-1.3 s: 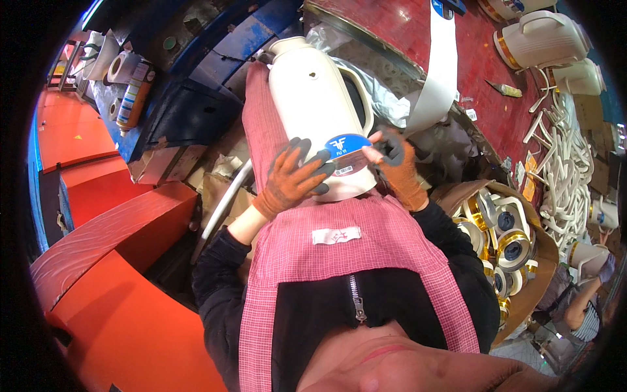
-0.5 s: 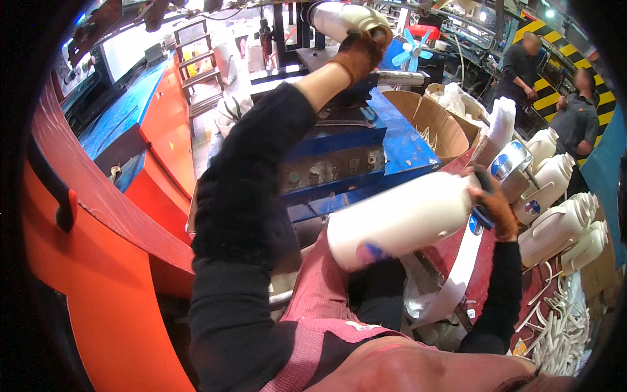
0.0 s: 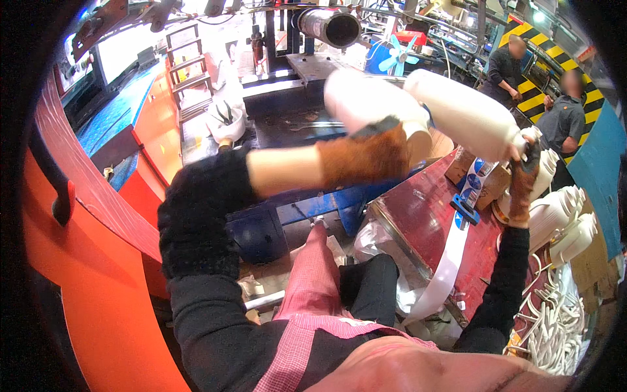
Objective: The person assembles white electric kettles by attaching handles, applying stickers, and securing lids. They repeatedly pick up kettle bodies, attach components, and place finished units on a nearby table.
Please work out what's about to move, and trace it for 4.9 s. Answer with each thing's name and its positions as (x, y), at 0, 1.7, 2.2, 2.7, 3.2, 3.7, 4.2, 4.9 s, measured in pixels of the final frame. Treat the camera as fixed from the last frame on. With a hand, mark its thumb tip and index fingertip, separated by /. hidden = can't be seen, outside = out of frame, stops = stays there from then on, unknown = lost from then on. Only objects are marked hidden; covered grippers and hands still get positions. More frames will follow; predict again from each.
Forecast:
white kettle body: (462, 115) hidden hidden hidden hidden hidden hidden (338, 32)
white kettle body: (377, 110) (338, 272) (349, 283) (356, 284) (353, 288) (351, 287) (342, 282) (345, 276)
left hand: (390, 156)/(394, 148) (319, 214)/(318, 212) (342, 218)/(345, 214) (369, 221)/(367, 215) (362, 218)/(362, 219) (356, 222)/(349, 222) (333, 224)/(330, 222) (335, 226)/(337, 220)
right hand: (512, 146)/(523, 136) (361, 184)/(345, 166) (366, 386)/(345, 373) outside/(372, 382) (478, 282)/(484, 272) (448, 229)/(447, 220) (342, 148)/(346, 125) (352, 138)/(343, 126)

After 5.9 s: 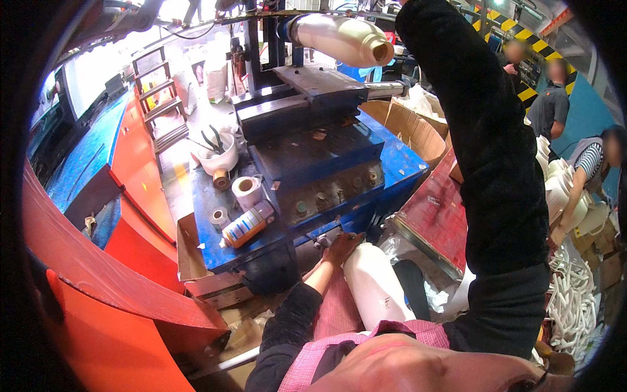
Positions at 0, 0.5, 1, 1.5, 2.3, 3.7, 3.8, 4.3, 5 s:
white kettle body: (376, 286) (377, 284) (378, 284) (376, 283) (370, 293) (377, 287) (377, 289) (375, 296) (388, 236)
metal wrench: hidden hidden hidden hidden (297, 158) (312, 155) stops
left hand: (362, 237)/(358, 240) (364, 233)/(361, 242) (365, 234)/(362, 243) (363, 234)/(358, 239) (352, 237)/(351, 242) (357, 237)/(351, 232) (358, 238)/(352, 233) (368, 225)/(365, 221) (321, 218)/(319, 201)
right hand: outside outside outside outside (326, 157)/(320, 145) (381, 66)/(382, 58) (384, 75)/(385, 66) (521, 332)/(524, 330) (454, 329)/(438, 327)

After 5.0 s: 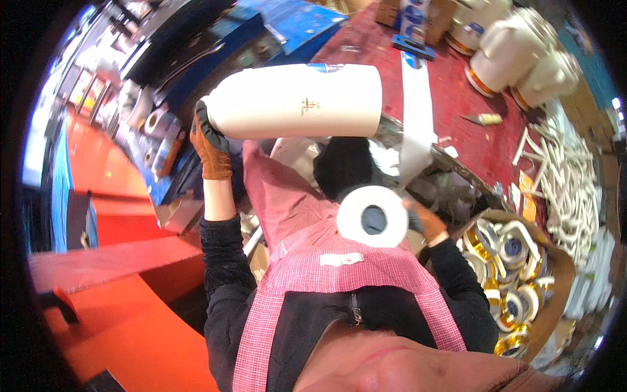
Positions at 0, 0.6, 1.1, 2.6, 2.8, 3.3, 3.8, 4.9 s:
white kettle body: (294, 101) (241, 150) (270, 145) (278, 156) (306, 160) (323, 183) (306, 198) (328, 195)
white and gold kettle base: (372, 218) (351, 142) (343, 111) (341, 194) hidden hidden hidden hidden
white U-shaped carry handle: hidden hidden hidden hidden hidden (349, 70) (320, 87) (306, 98)
left hand: (210, 113)/(205, 99) (183, 188)/(176, 179) (201, 182)/(197, 172) (220, 143)/(226, 120) (283, 153)/(294, 129) (337, 217)/(337, 199) (320, 233)/(310, 223) (290, 158)/(280, 134)
right hand: (407, 197)/(393, 194) (352, 149)/(351, 125) (343, 123)/(348, 98) (481, 128)/(481, 130) (521, 142)/(528, 141) (406, 126)/(406, 114) (336, 146)/(335, 133) (341, 234)/(332, 195)

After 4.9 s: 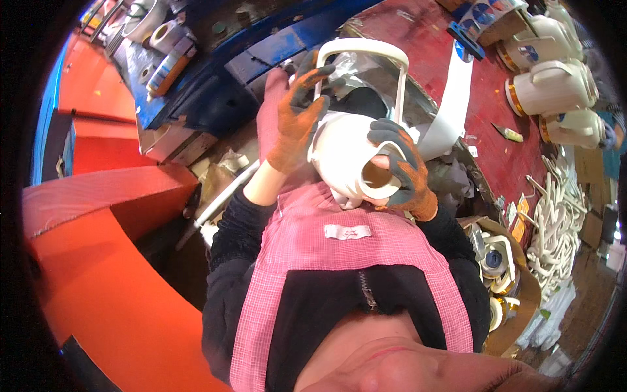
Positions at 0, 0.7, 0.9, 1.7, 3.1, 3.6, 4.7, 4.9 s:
white kettle body: (353, 155) (489, 156) (564, 174) hidden (577, 125) stops
white kettle body: hidden hidden hidden hidden (358, 84) (315, 144) (283, 105) (321, 89)
white and gold kettle base: hidden hidden (520, 169) hidden hidden (550, 126) stops
white U-shaped carry handle: (362, 46) (478, 231) hidden hidden hidden hidden hidden hidden
small knife with yellowish handle: (508, 133) (508, 133) (508, 133) (508, 133) (508, 133) (508, 133) (372, 168) (367, 174)
left hand: (321, 102)/(319, 73) (317, 91)/(319, 70) (323, 109)/(329, 97) (521, 189)/(546, 204) (269, 179)/(271, 149) (240, 67)/(267, 58) (341, 153)/(348, 149) (368, 170)/(366, 151)
right hand: (364, 201)/(370, 158) (547, 181)/(559, 152) (610, 184)/(612, 180) outside (384, 74)/(357, 66) (452, 106)/(454, 90) (358, 165)/(354, 177) (359, 157)/(350, 180)

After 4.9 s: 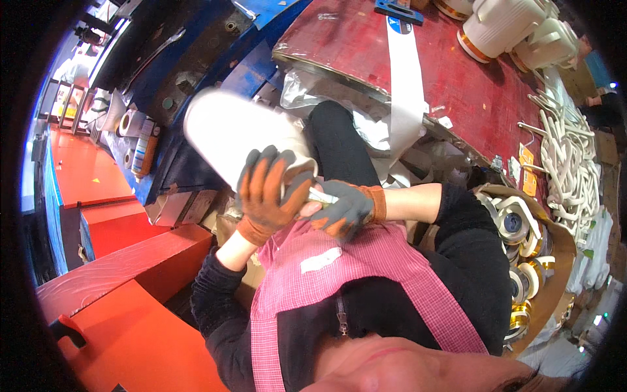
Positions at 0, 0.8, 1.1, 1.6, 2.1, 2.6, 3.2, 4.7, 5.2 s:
white kettle body: (245, 137) (253, 106) (257, 92) (275, 146) (273, 148) (286, 159) (303, 164) (291, 157) (287, 153)
round blue sticker: hidden hidden hidden hidden hidden hidden hidden (415, 87) (323, 167)
small knife with yellowish handle: (318, 196) (494, 86) stops
white strip of blue stickers: (406, 83) (406, 83) (406, 83) (406, 83) (406, 83) (406, 83) (397, 77) (418, 114) (400, 90)
right hand: (314, 179)/(311, 204) (357, 114)/(358, 111) (354, 120)/(352, 108) (339, 131)/(311, 126) (337, 155)/(306, 145) (319, 152)/(307, 137) (399, 28)/(404, 17) (423, 86)/(420, 73) (335, 153)/(337, 149)

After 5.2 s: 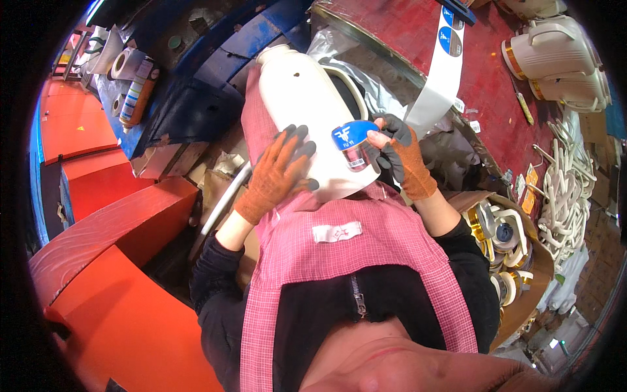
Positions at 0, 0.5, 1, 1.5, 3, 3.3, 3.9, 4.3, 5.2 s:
white kettle body: hidden hidden hidden hidden (287, 124) (303, 131) (312, 130) outside hidden
white kettle body: (312, 118) (310, 117) (307, 111) outside hidden hidden hidden hidden hidden
round blue sticker: hidden hidden hidden hidden (341, 146) (349, 148) (359, 159) outside hidden
round blue sticker: (355, 142) (346, 144) (335, 110) (321, 68) hidden hidden hidden hidden hidden
white and gold kettle base: hidden hidden hidden hidden hidden hidden hidden (483, 210) (497, 203)
left hand: (310, 183)/(308, 153) (310, 183)/(320, 161) (348, 181)/(357, 149) unknown
right hand: (372, 131)/(373, 127) (363, 133)/(369, 127) (313, 54)/(320, 33) outside unknown

